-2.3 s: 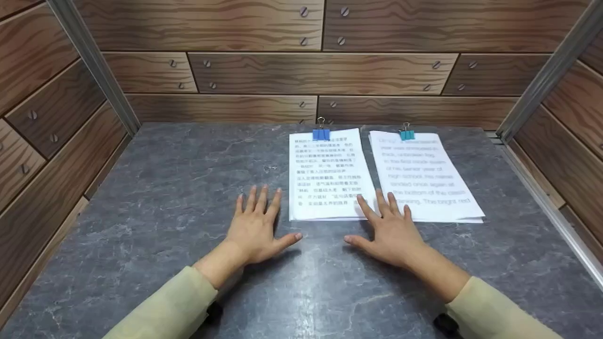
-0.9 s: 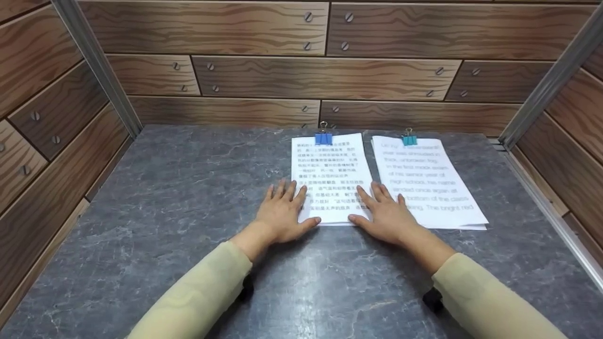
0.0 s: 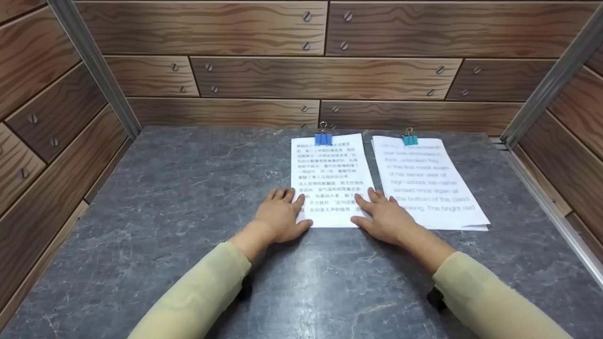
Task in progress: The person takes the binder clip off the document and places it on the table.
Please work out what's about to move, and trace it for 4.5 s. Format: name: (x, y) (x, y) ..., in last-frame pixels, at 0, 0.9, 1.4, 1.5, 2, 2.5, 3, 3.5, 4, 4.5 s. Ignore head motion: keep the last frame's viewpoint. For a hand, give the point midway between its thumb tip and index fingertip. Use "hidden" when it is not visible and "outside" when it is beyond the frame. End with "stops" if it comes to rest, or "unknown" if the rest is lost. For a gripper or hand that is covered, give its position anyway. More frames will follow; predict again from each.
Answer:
paper stack with Chinese text: (332, 179) (330, 191) (327, 210) (326, 214) (325, 227) (327, 232) stops
blue binder clip: (323, 137) (323, 147) (319, 161) (318, 163) (316, 173) stops
left hand: (316, 211) (314, 225) (310, 246) (309, 250) (308, 266) (307, 273) stops
right hand: (362, 210) (361, 224) (360, 245) (360, 249) (358, 265) (358, 272) (370, 211) (364, 189) (358, 192) (362, 182)

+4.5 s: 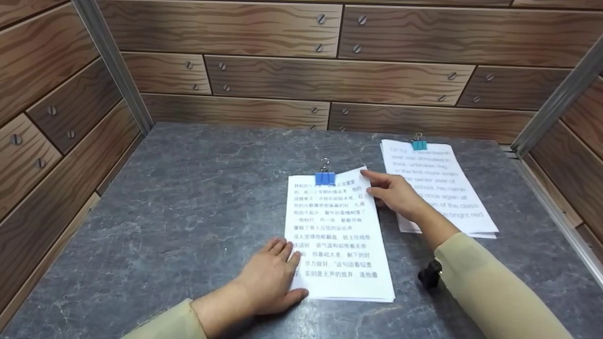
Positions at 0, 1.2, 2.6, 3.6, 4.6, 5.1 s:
paper stack with Chinese text: (334, 232) (336, 229) (333, 260) (334, 262) (340, 259) (345, 249)
blue binder clip: (325, 177) (325, 168) (311, 193) (312, 194) (265, 168) (228, 186)
right hand: (370, 185) (373, 181) (369, 201) (368, 203) (375, 199) (382, 194)

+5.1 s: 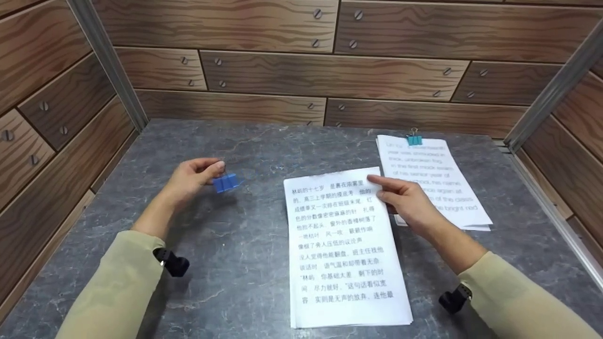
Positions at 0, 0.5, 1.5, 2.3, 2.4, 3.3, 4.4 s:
blue binder clip: (225, 182) (213, 196) stops
left hand: (235, 167) (223, 182) (221, 184) (217, 167) (222, 164) (298, 218) (317, 264)
right hand: (379, 189) (379, 189) (378, 190) (376, 190) (376, 190) (371, 213) unknown

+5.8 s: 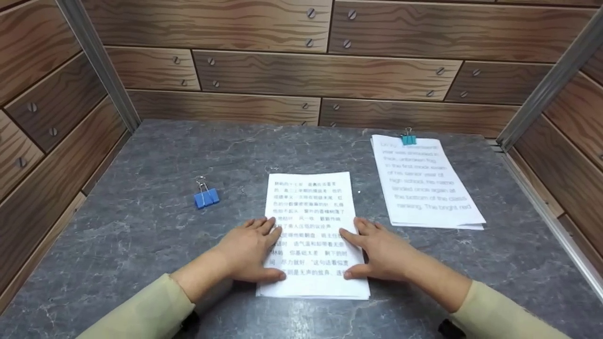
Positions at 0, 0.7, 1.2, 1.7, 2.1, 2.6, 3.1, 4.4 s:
paper stack with Chinese text: (311, 231) (281, 216) (271, 211) stops
left hand: (293, 252) (263, 238) (253, 233) (249, 231) (249, 231) (249, 231) (251, 231) (354, 183)
right hand: (349, 253) (318, 238) unknown

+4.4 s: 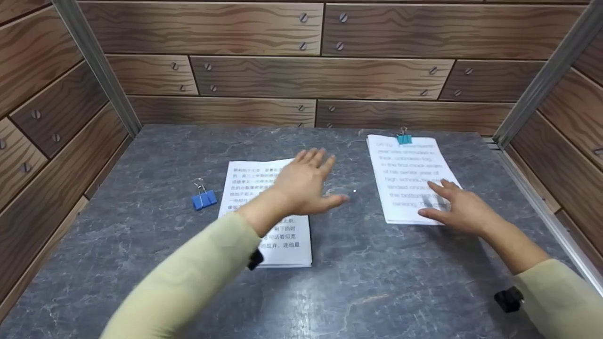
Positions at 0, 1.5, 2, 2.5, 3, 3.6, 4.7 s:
paper stack with English text: (417, 179) (415, 180) (404, 187) (387, 197) (372, 208) (364, 217) hidden
teal binder clip: (404, 138) (403, 139) (394, 144) (379, 151) (364, 159) (356, 165) (354, 166)
left hand: (347, 181) (402, 235) (388, 245) (370, 260) (354, 278) (345, 290) (343, 226)
right hand: (429, 201) (434, 212) (422, 220) (407, 232) (393, 245) (384, 255) unknown

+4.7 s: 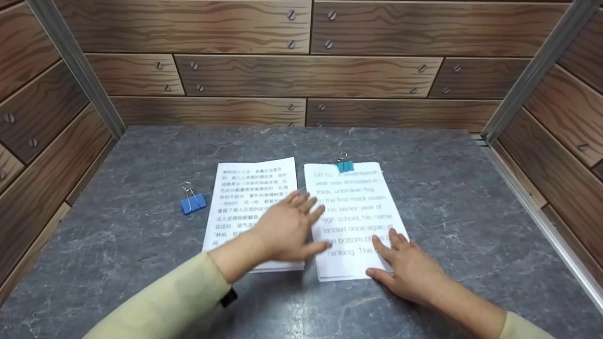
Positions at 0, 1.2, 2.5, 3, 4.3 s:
left hand: (335, 227) (328, 191) (337, 187) (332, 178) (331, 180)

